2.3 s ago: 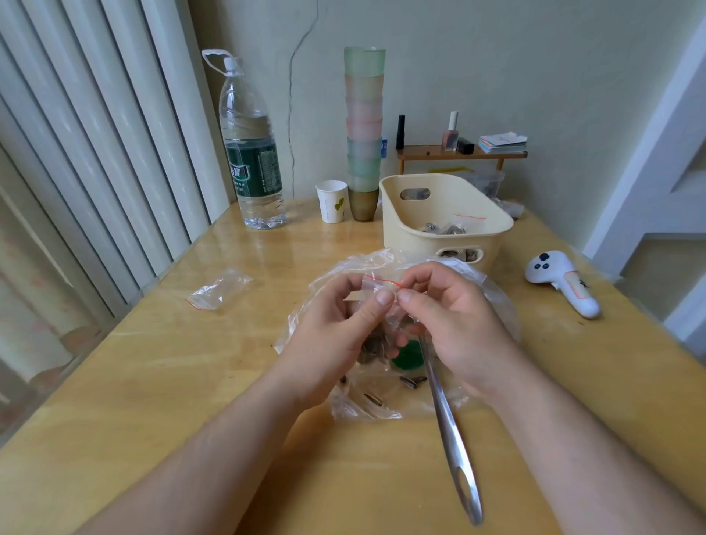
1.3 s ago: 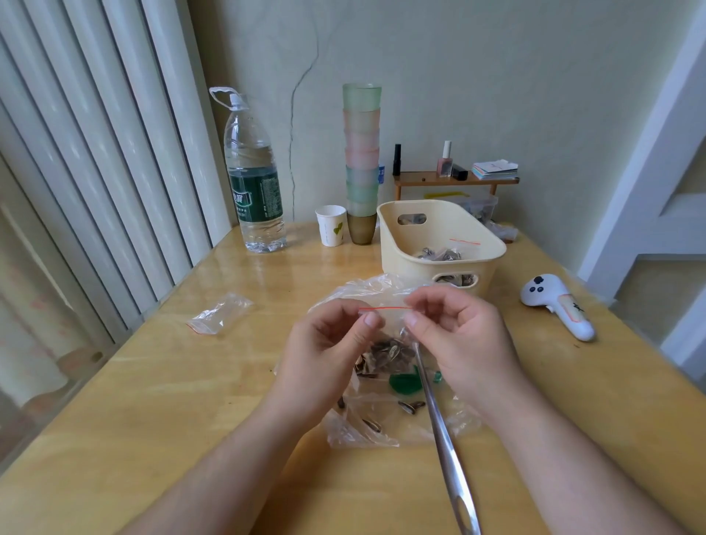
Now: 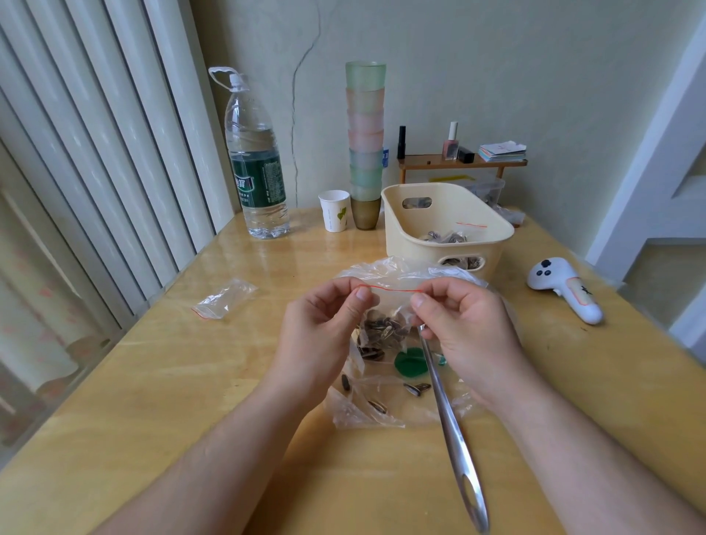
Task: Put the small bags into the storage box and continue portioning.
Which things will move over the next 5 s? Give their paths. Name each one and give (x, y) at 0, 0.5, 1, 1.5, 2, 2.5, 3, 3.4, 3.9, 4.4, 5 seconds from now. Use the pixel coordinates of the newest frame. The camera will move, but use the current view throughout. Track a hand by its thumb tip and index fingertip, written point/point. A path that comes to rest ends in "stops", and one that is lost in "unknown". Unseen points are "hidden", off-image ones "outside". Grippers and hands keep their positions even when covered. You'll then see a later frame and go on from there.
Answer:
small zip bag filled with seeds: (385, 322) (389, 324) (391, 326) (392, 331) (392, 335) (394, 339) (394, 342) (394, 340) (391, 336) (382, 328) (383, 324)
left hand: (365, 292)/(371, 295) (372, 298)/(378, 302) (374, 300)/(381, 307) (380, 298)/(384, 308) (381, 300)/(389, 308) (388, 307)/(391, 309) (390, 308)/(393, 312) (388, 305)/(391, 311) (388, 305)/(389, 310) (364, 301)/(378, 300) (364, 293)/(364, 292)
right hand: (412, 299)/(411, 297) (413, 297)/(413, 298) (409, 299)/(408, 303) (403, 302)/(401, 302) (400, 308)/(401, 307) (396, 308)/(398, 302) (391, 312)/(393, 311) (394, 308)/(395, 302) (393, 307)/(396, 299) (401, 304)/(398, 297) (404, 298)/(405, 294)

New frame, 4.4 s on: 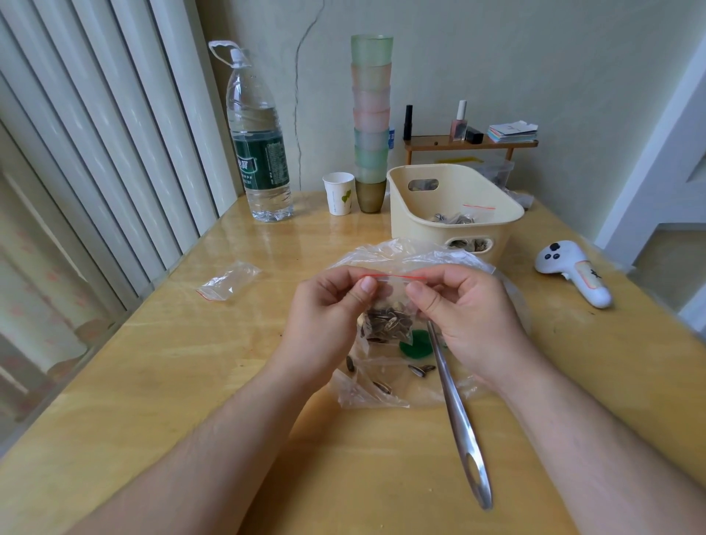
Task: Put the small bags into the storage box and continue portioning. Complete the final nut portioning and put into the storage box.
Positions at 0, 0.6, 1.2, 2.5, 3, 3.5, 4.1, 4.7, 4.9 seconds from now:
small zip bag filled with seeds: (387, 309) (388, 305) (394, 310) (465, 213) stops
long metal spoon: (450, 392) (450, 392) (450, 392) (450, 392) (454, 345) (456, 254) (431, 266) (421, 334) (451, 347)
large clear plastic bag of seeds and nuts: (403, 339) (403, 339) (403, 339) (403, 339) (401, 315) (393, 313) (375, 345) (384, 346) (383, 349)
left hand: (369, 282)/(383, 281) (369, 274)/(370, 273) (384, 274)/(384, 281) (348, 344)/(375, 346) (354, 356)/(372, 347) (325, 244)/(345, 277) (363, 403)/(335, 326) (376, 401)/(342, 336) (355, 403)/(315, 363)
right hand: (407, 285)/(404, 278) (410, 280)/(411, 275) (410, 278)/(407, 279) (444, 351)/(407, 359) (444, 332)/(419, 330) (435, 261)/(442, 290) (416, 276)/(424, 306) (401, 329)/(398, 332) (414, 335)/(412, 329)

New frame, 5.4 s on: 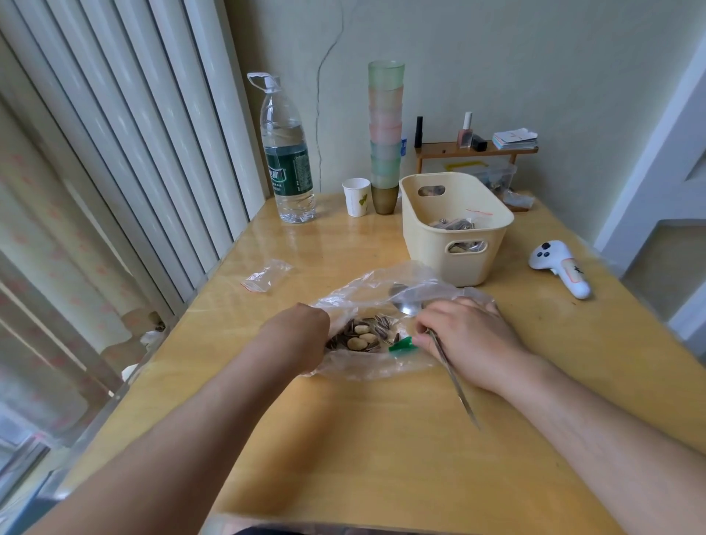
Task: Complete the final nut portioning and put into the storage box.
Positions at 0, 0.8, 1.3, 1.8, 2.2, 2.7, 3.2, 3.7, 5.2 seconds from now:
long metal spoon: (438, 349) (422, 348) (428, 331) (434, 334) (433, 337) (449, 333) (461, 317) (461, 316) (439, 335)
large clear plastic bag of seeds and nuts: (392, 327) (389, 328) (391, 321) (394, 323) (393, 320) (397, 319) (405, 308) (415, 311) (406, 326)
left hand: (296, 342)/(308, 346) (338, 332)/(341, 326) (333, 308)/(330, 312) (349, 306)/(350, 308) (353, 300)/(355, 301) (398, 310)/(405, 311) (380, 305)/(401, 288) (428, 304)/(443, 293) (349, 320)/(362, 300)
right hand: (413, 336)/(422, 335) (393, 325)/(392, 332) (406, 314)/(413, 331) (417, 306)/(417, 319) (418, 302)/(422, 321) (440, 303)/(437, 310) (462, 274)/(441, 282) (453, 291)/(444, 291) (429, 305)/(429, 306)

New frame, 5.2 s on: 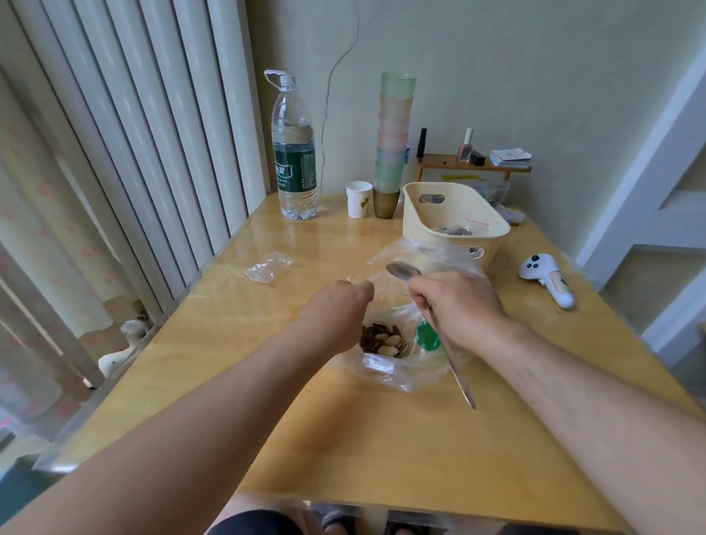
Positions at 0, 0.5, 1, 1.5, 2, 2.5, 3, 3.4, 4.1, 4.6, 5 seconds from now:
small clear zip bag with red strip: (268, 268) (268, 268) (268, 268) (268, 268) (268, 268) (268, 268) (268, 268) (273, 262) (371, 235) (419, 313) (421, 293)
long metal spoon: (439, 331) (418, 333) (426, 332) (424, 333) (425, 320) (428, 326) (425, 316) (435, 319) (461, 341) (460, 329) (460, 329)
large clear plastic bag of seeds and nuts: (406, 322) (418, 321) (415, 334) (414, 330) (421, 310) (414, 326) (415, 318) (406, 318) (423, 326) stops
left hand: (351, 314)/(365, 296) (360, 303)/(384, 312) (344, 320)/(374, 304) (375, 346)/(379, 330) (391, 317)/(392, 315) (375, 331)/(380, 322) (383, 310)/(374, 290) (272, 282)/(280, 269) (351, 216)/(370, 216) (411, 284)/(415, 263) (406, 280)/(410, 280)
right hand: (431, 303)/(432, 303) (410, 308)/(404, 311) (423, 308)/(417, 311) (406, 315)/(411, 315) (408, 307)/(406, 309) (404, 311)/(405, 317) (398, 305)/(400, 305) (408, 310)/(400, 302) (429, 304)/(405, 300) (429, 277)/(416, 262) (422, 284)/(427, 267)

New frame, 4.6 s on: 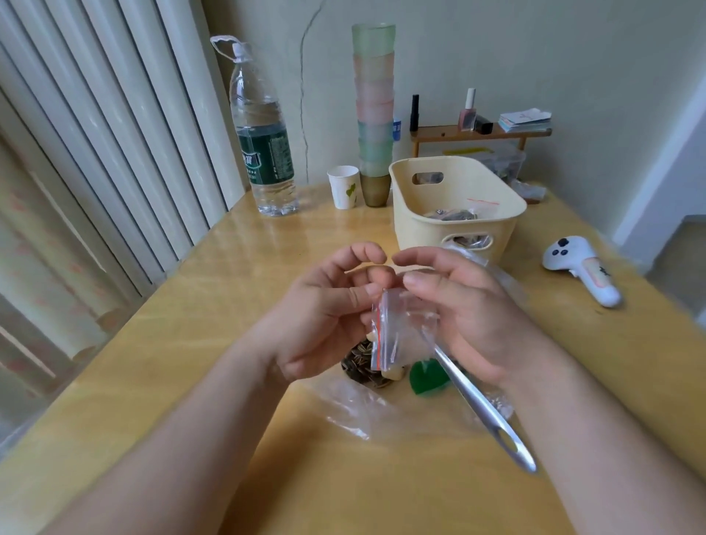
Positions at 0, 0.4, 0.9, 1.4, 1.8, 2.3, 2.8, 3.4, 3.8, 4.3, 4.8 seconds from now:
small clear zip bag with red strip: (403, 330) (402, 301) (382, 282) (379, 289) (388, 322) (372, 325) (373, 327) (369, 315) (372, 323) (370, 304) (348, 308)
long metal spoon: (458, 377) (458, 377) (458, 377) (458, 377) (458, 377) (458, 377) (458, 377) (458, 377) (458, 377) (458, 377) (426, 374)
left hand: (385, 293)/(387, 264) (377, 288)/(386, 287) (360, 288)/(356, 277) (358, 300)/(351, 299) (412, 357)/(396, 270) (410, 357)/(386, 284) (408, 360)/(391, 306) (394, 341)/(386, 284) (404, 355)/(389, 288) (389, 327)/(377, 278) (362, 313)/(371, 318)
right hand: (408, 283)/(395, 261) (405, 290)/(409, 268) (383, 291)/(395, 295) (395, 298)/(392, 297) (371, 309)/(377, 300) (378, 309)/(390, 295) (384, 313)/(383, 312) (392, 298)/(388, 297) (384, 306)/(395, 275) (403, 293)/(394, 300) (442, 336)/(411, 345)

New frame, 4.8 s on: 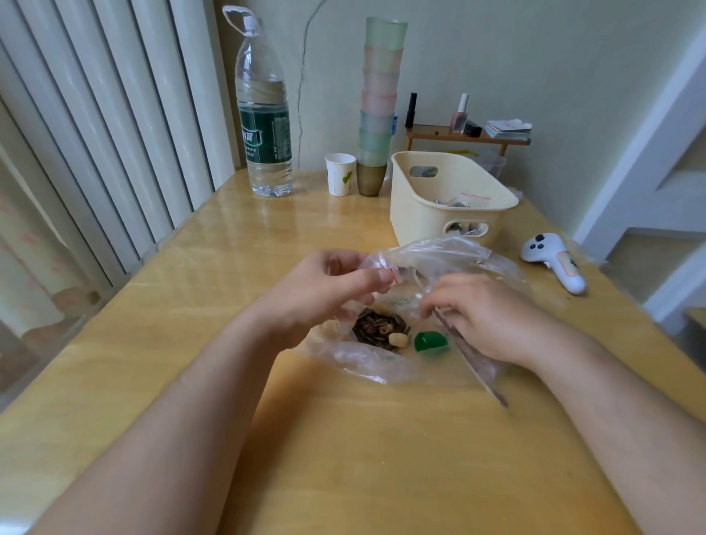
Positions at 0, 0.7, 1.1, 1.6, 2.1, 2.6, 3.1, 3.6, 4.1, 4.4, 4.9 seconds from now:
small clear zip bag with red strip: (377, 272) (355, 250) (348, 252) (340, 254) (364, 273) (366, 275) (366, 253) (363, 268) (369, 281) stops
long metal spoon: (450, 329) (436, 305) (440, 297) (467, 269) (457, 268) (486, 261) (474, 258) (490, 254) (497, 211) (468, 176) (490, 213)
left hand: (392, 276)/(391, 285) (374, 252)/(373, 251) (364, 240)/(365, 251) (356, 238)/(354, 249) (375, 256)/(383, 267) (380, 256)/(382, 270) (388, 256)/(384, 255) (388, 280)/(371, 245) (397, 294)/(377, 252) (397, 293)/(377, 255) (396, 288)/(374, 257)
right hand: (443, 310)/(416, 317) (413, 297)/(404, 305) (408, 294)/(396, 300) (433, 275)/(417, 285) (426, 281)/(418, 291) (449, 268)/(437, 286) (436, 267)/(424, 286) (445, 270)/(438, 280) (468, 219)/(460, 231) (436, 205)/(435, 223) (447, 232)/(440, 248)

